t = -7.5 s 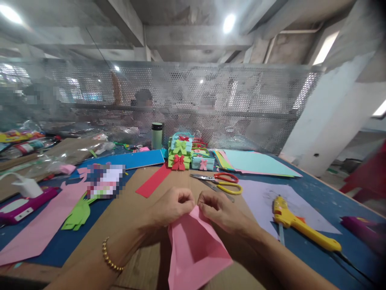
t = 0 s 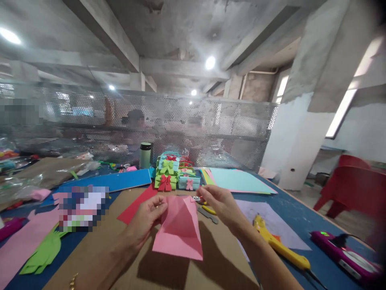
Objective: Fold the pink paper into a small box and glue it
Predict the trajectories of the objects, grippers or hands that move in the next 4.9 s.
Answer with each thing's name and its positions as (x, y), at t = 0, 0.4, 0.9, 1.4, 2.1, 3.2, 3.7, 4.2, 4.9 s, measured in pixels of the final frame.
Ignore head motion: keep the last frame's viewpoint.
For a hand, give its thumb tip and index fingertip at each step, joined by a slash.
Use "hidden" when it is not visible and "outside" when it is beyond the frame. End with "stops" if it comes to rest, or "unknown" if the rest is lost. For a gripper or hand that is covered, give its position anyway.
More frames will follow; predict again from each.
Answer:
folded pink paper box: (179, 228) (178, 239) (166, 262) stops
left hand: (171, 203)/(171, 206) (172, 206)/(173, 209) (174, 218)/(174, 224) (173, 219)/(173, 225) stops
right hand: (201, 188)/(202, 200) (191, 208)/(196, 216) (178, 216)/(186, 230) (178, 220)/(184, 228) (183, 224)/(182, 230) (174, 221)/(184, 231) stops

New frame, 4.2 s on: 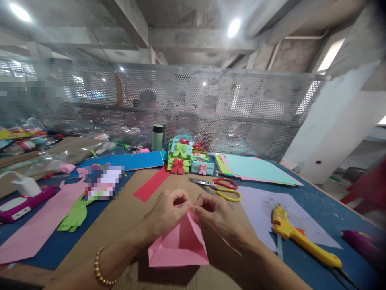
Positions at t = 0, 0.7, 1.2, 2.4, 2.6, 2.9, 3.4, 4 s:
right hand: (190, 206)/(199, 215) (189, 206)/(199, 215) (190, 208)/(198, 216) (197, 212)/(197, 217) (201, 217)/(197, 220) (204, 214)/(198, 219) (203, 215)/(198, 218) (195, 209)/(196, 214)

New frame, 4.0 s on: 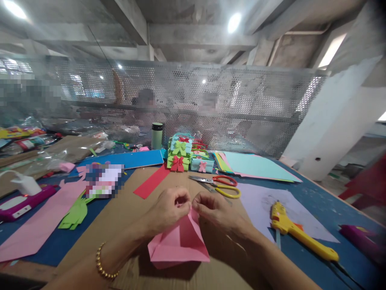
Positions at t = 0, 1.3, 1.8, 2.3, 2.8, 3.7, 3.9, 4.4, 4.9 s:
folded pink paper box: (180, 239) (182, 242) (183, 242) (183, 240) (186, 244) (188, 206) (190, 202) (192, 210) (194, 225)
left hand: (188, 205)/(189, 209) (187, 204)/(188, 209) (187, 205)/(187, 208) (186, 203)/(186, 207) (190, 200)/(186, 209) (171, 167)/(177, 177) (185, 180)/(186, 187) (189, 184)/(182, 193) (197, 193)/(193, 200)
right hand: (195, 205)/(196, 211) (195, 205)/(196, 212) (200, 208)/(196, 210) (196, 199)/(200, 212) (196, 208)/(197, 214) (207, 186)/(210, 194) (212, 183)/(213, 191) (211, 183)/(207, 185) (203, 194)/(199, 194)

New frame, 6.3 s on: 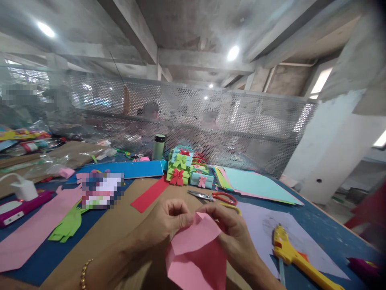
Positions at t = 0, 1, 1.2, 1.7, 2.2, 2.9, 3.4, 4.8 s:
folded pink paper box: (197, 253) (195, 257) (194, 257) (193, 259) (191, 255) (190, 256) (192, 258) (185, 242)
left hand: (197, 216)/(189, 226) (198, 221)/(193, 224) (198, 222)/(194, 225) (200, 222)/(195, 226) (199, 219)/(198, 222) (198, 216)/(195, 223) (198, 217)/(196, 227) (188, 206)/(182, 210)
right hand: (202, 218)/(197, 220) (203, 219)/(203, 219) (204, 217)/(203, 219) (202, 219)/(202, 225) (203, 218)/(201, 222) (214, 218)/(209, 221) (202, 217)/(205, 228) (226, 197)/(207, 208)

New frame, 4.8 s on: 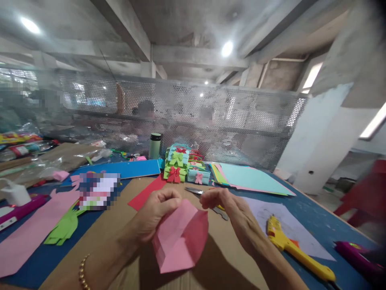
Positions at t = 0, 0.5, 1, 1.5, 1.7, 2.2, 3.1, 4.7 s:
folded pink paper box: (182, 236) (182, 233) (178, 236) (178, 234) (178, 229) (184, 212) (181, 214) (182, 215)
left hand: (184, 201)/(178, 206) (182, 193)/(178, 197) (183, 194)/(179, 200) (179, 197)/(179, 199) (177, 191)/(179, 191) (191, 211)/(190, 215) unknown
right hand: (220, 191)/(203, 203) (204, 216)/(192, 203) (200, 216)/(193, 219) (196, 212)/(200, 222) (197, 209)/(201, 219) (194, 207)/(194, 212) (194, 211)/(188, 206) (193, 212)/(196, 219)

